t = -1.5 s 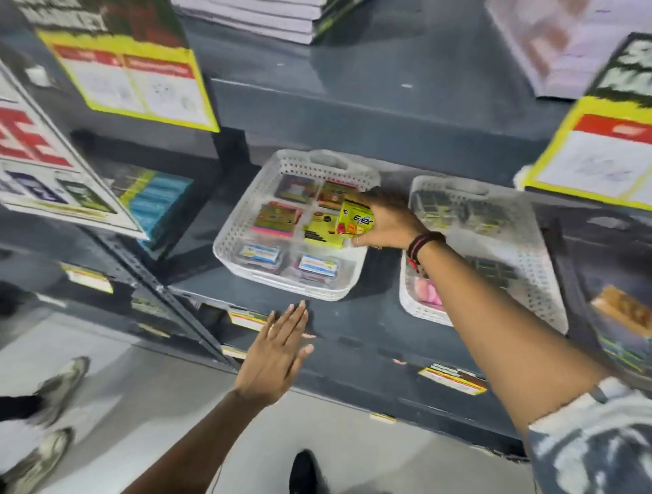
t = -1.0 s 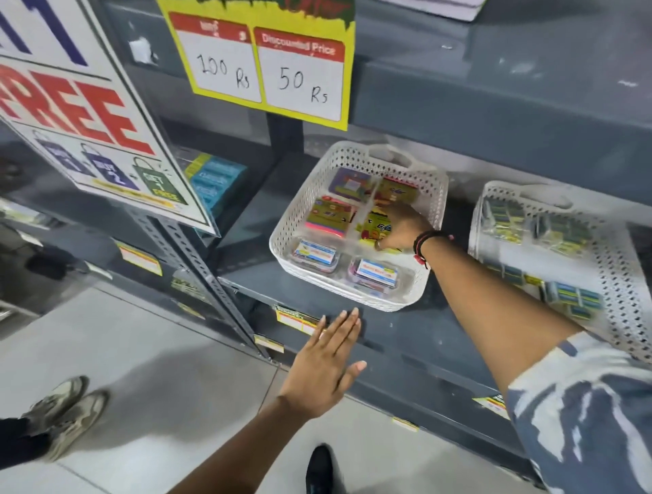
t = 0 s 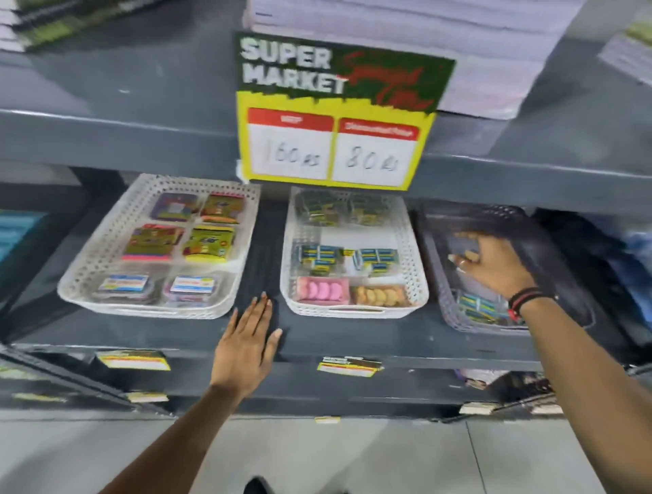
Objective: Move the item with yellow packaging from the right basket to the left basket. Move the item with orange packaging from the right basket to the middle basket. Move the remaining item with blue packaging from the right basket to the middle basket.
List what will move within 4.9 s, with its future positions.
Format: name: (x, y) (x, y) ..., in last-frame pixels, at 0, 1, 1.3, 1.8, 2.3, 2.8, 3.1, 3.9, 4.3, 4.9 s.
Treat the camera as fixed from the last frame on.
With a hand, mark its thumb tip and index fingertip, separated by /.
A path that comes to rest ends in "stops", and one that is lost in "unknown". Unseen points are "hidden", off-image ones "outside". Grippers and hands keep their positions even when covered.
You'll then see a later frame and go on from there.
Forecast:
blue and yellow striped pack: (477, 307) (475, 296) (470, 246) (373, 259) (386, 259) stops
orange packet: (473, 271) (473, 271) (473, 271) (473, 271) (473, 271) (471, 267) (470, 241) (382, 284) stops
blue and yellow striped pack: hidden hidden (533, 308) (533, 308) (533, 308) (533, 308) (533, 308) (533, 308) (526, 306) (519, 304)
right hand: (454, 260)/(457, 241) (474, 317)/(475, 291) (462, 269)/(463, 241) (377, 275)/(372, 247) (462, 242)/(461, 228) (479, 282)/(483, 272) (470, 259)/(481, 248) (399, 298)/(386, 265) (496, 303)/(505, 269) (527, 321)/(517, 297)

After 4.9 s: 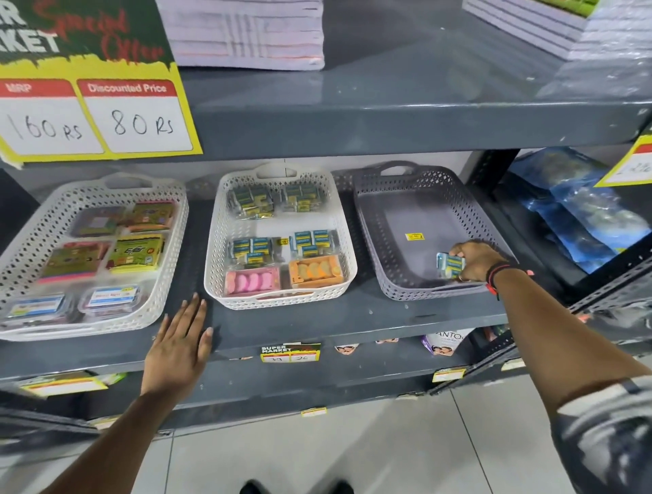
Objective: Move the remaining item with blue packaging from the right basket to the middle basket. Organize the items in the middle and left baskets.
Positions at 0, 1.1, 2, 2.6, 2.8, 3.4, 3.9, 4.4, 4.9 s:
blue and yellow striped pack: (450, 265) (251, 238) (236, 243) (261, 246) (261, 246) (256, 245) (251, 244) (260, 246) (252, 244)
left hand: (208, 330)/(201, 303) (204, 327)/(200, 304) (226, 240)/(234, 207) (257, 265)/(268, 233) (258, 263)/(266, 232) (257, 263)/(267, 250) (260, 275)/(264, 270) (256, 265)/(261, 235) (252, 262)/(251, 224)
right hand: (462, 280)/(453, 259) (263, 259)/(264, 227) (317, 251)/(306, 222) (323, 248)/(305, 229) (321, 250)/(306, 231) (315, 265)/(307, 259) (308, 273)/(304, 260) (321, 252)/(298, 224) (306, 255)/(296, 215)

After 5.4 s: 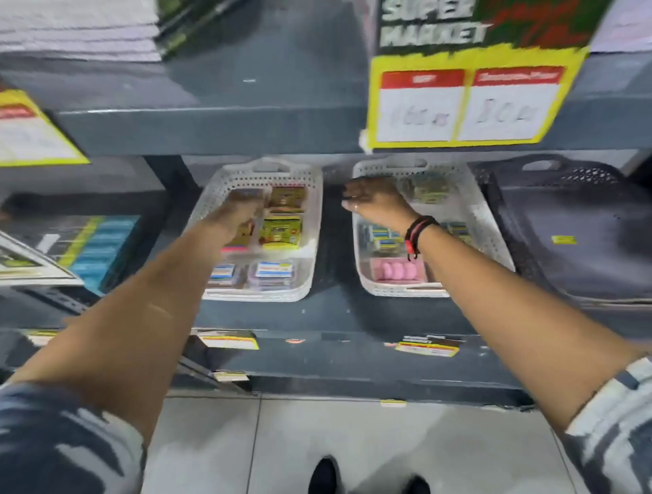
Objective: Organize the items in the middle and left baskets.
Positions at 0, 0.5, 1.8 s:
yellow packet: (281, 231) (281, 231) (266, 227)
left hand: (263, 209)/(267, 208) (266, 203)/(279, 216) (252, 220)/(280, 244)
right hand: (347, 206)/(347, 199) (286, 208)/(288, 219) (278, 225)/(290, 242)

